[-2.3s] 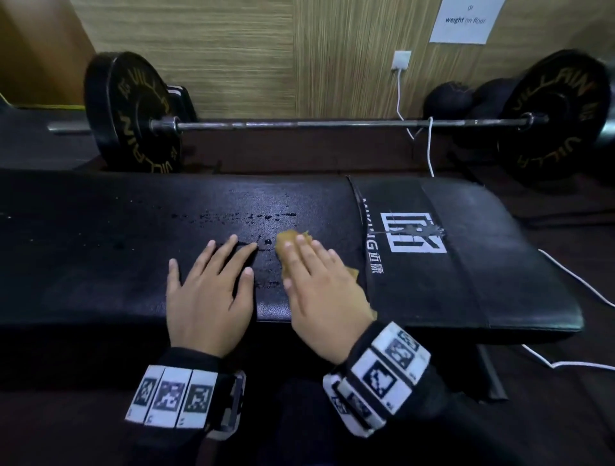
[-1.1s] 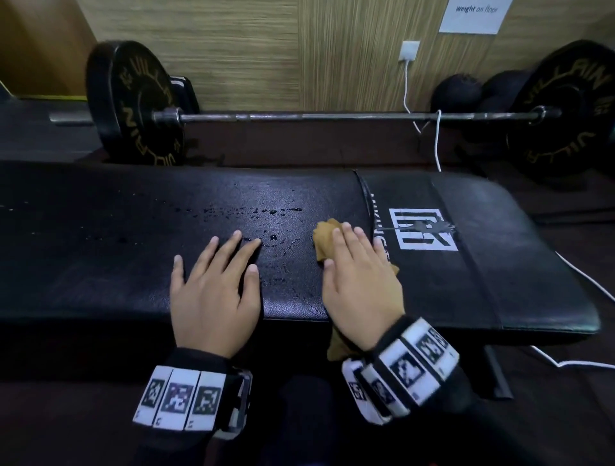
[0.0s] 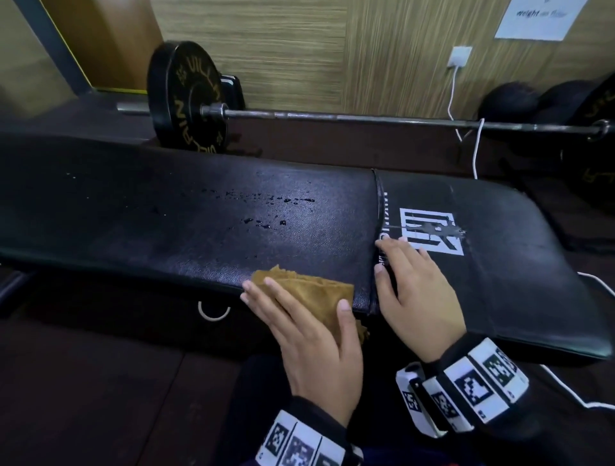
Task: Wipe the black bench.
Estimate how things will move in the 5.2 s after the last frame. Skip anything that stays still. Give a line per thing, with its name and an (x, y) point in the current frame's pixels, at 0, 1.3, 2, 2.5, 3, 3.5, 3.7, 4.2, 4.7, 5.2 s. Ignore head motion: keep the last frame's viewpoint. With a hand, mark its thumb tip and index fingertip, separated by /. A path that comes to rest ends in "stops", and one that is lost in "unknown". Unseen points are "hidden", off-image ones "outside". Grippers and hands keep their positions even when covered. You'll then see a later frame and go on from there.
mustard-yellow cleaning cloth: (309, 298) (188, 236) (160, 234) (237, 276) (234, 252) (237, 262) (231, 263) (270, 233) (295, 182) (243, 188)
left hand: (348, 301)/(269, 280) (218, 221)/(203, 206) (180, 224)/(171, 205) (248, 286)/(258, 256) (299, 241)/(300, 211) (183, 223)/(189, 204) (181, 227)/(188, 206) (183, 228)/(188, 208) stops
right hand: (380, 270)/(380, 246) (320, 264)/(331, 246) (321, 267)/(333, 246) (322, 264)/(333, 247) (321, 263)/(333, 248) (283, 269)/(269, 229) (251, 275)/(234, 243) (267, 240)/(256, 214) (300, 182)/(297, 170) (250, 188)/(241, 172)

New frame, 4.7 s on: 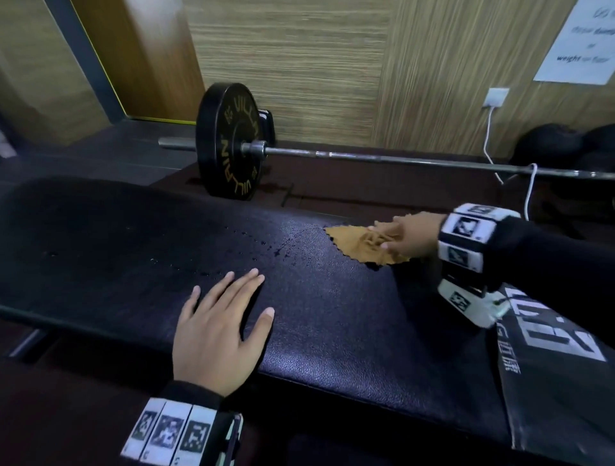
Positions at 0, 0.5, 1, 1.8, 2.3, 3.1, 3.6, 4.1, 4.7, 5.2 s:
mustard-yellow cleaning cloth: (370, 244) (315, 250) (350, 255) (375, 243) (367, 248) (283, 227) (311, 229) (217, 208) (252, 216) (271, 243)
left hand: (270, 310)/(265, 281) (271, 310)/(266, 281) (271, 310)/(266, 277) (223, 276)/(190, 248) (234, 274)/(185, 241) (230, 266)/(182, 251) (229, 265)/(186, 250) (201, 266)/(138, 253) (202, 256)/(136, 251) (203, 259)/(138, 254)
right hand: (379, 247)/(370, 229) (325, 252)/(311, 231) (326, 267)/(331, 252) (375, 232)/(375, 230) (359, 226)/(357, 221) (277, 214)/(266, 204) (313, 221)/(300, 208) (219, 228)/(203, 209) (261, 228)/(236, 210) (296, 261)/(257, 246)

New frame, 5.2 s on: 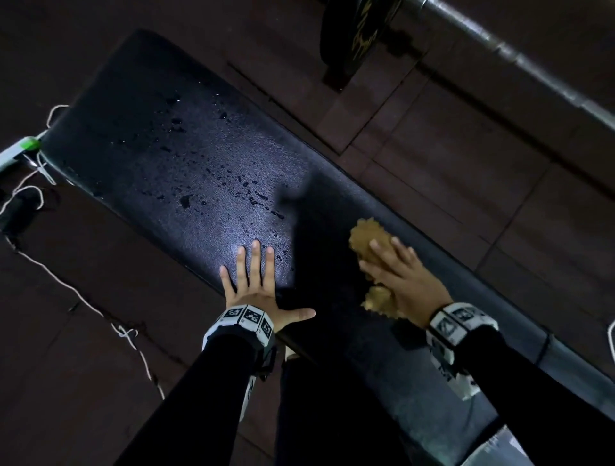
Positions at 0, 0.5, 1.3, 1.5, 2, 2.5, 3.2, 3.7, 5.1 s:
mustard-yellow cleaning cloth: (377, 261) (330, 276) (295, 251) (252, 278) (309, 250) (281, 320) (260, 313) (242, 302) (156, 201)
left hand: (321, 306)/(262, 243) (321, 308)/(263, 243) (321, 260)/(288, 231) (280, 279)/(243, 265) (339, 260)/(309, 231) (309, 320)/(273, 308) (261, 298)/(227, 305) (247, 290)/(214, 294) (189, 208)/(163, 189)
right hand: (390, 291)/(363, 264) (338, 301)/(316, 280) (397, 271)/(417, 237) (398, 271)/(418, 237) (399, 271)/(419, 237) (399, 272)/(419, 236) (377, 220)/(401, 206) stops

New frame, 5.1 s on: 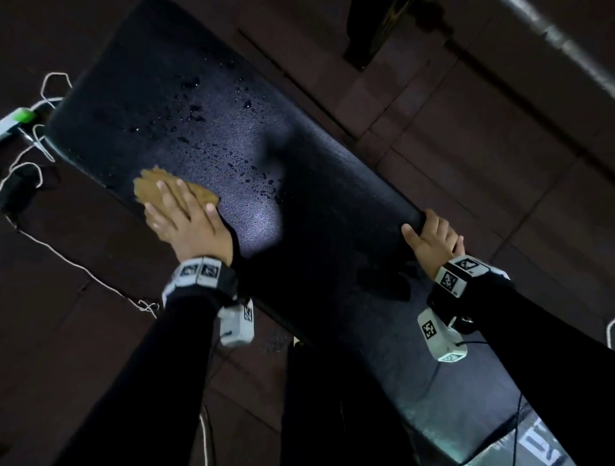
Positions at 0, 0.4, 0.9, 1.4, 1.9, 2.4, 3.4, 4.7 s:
mustard-yellow cleaning cloth: (175, 198) (238, 227) (203, 220) (259, 224) (251, 238) (276, 139) (313, 134) (374, 171)
left hand: (210, 206)/(181, 184) (273, 240)/(253, 210) (243, 229)/(207, 208) (272, 225)/(238, 198) (188, 190)/(157, 155) (190, 185)/(159, 154) (165, 160)/(155, 150) (190, 184)/(154, 154)
right hand: (405, 224)/(427, 210) (406, 224)/(427, 210) (404, 224)/(424, 210) (406, 225)/(427, 210) (254, 253)/(264, 207) (283, 148)/(264, 108) (305, 168)/(301, 133) (371, 194)/(383, 157)

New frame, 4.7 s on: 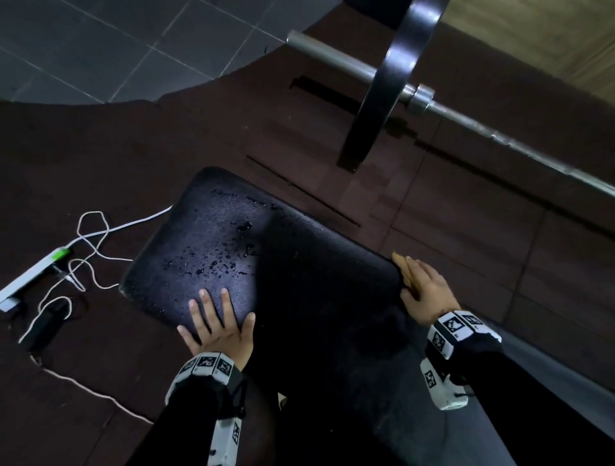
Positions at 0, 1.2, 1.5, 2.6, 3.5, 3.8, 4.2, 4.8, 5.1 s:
mustard-yellow cleaning cloth: (404, 271) (381, 264) (318, 217) (220, 170) (203, 179) (230, 232) (222, 179) (253, 266) (256, 269)
left hand: (250, 310)/(218, 290) (220, 279)/(184, 257) (220, 279)/(180, 256) (217, 277)/(176, 255) (219, 278)/(176, 255) (218, 278)/(176, 256) (218, 278)/(178, 257) (213, 276)/(175, 257) (276, 271)/(240, 256)
right hand: (407, 291)/(408, 258) (381, 256)/(376, 245) (317, 223)/(319, 209) (220, 189)/(215, 163) (216, 202)/(194, 178) (260, 260)/(222, 237) (237, 199)/(217, 174) (280, 265)/(280, 231) (314, 250)/(335, 224)

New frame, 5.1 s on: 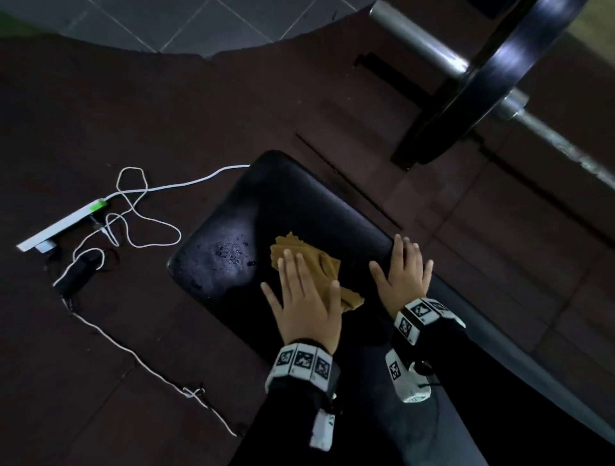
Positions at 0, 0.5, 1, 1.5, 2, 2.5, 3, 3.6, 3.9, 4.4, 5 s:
mustard-yellow cleaning cloth: (311, 272) (250, 232) (282, 283) (211, 266) (248, 251) (194, 263) (248, 327) (269, 340) (295, 367) (231, 308) (236, 215)
left hand: (336, 282)/(297, 255) (271, 237)/(241, 214) (311, 286)/(283, 266) (232, 263)/(206, 246) (274, 257)/(259, 232) (208, 252)/(180, 236) (254, 321)/(212, 321) (263, 335)/(229, 340) (295, 359)/(261, 363) (228, 296)/(194, 305) (231, 192)/(219, 192)
right hand: (372, 261)/(398, 236) (374, 259)/(401, 234) (372, 261)/(397, 236) (374, 260)/(398, 235) (374, 257)/(399, 233) (375, 259)/(400, 234) (374, 256)/(399, 232) (372, 255)/(398, 231) (371, 260)/(394, 243) (371, 256)/(386, 260) (375, 260)/(399, 234)

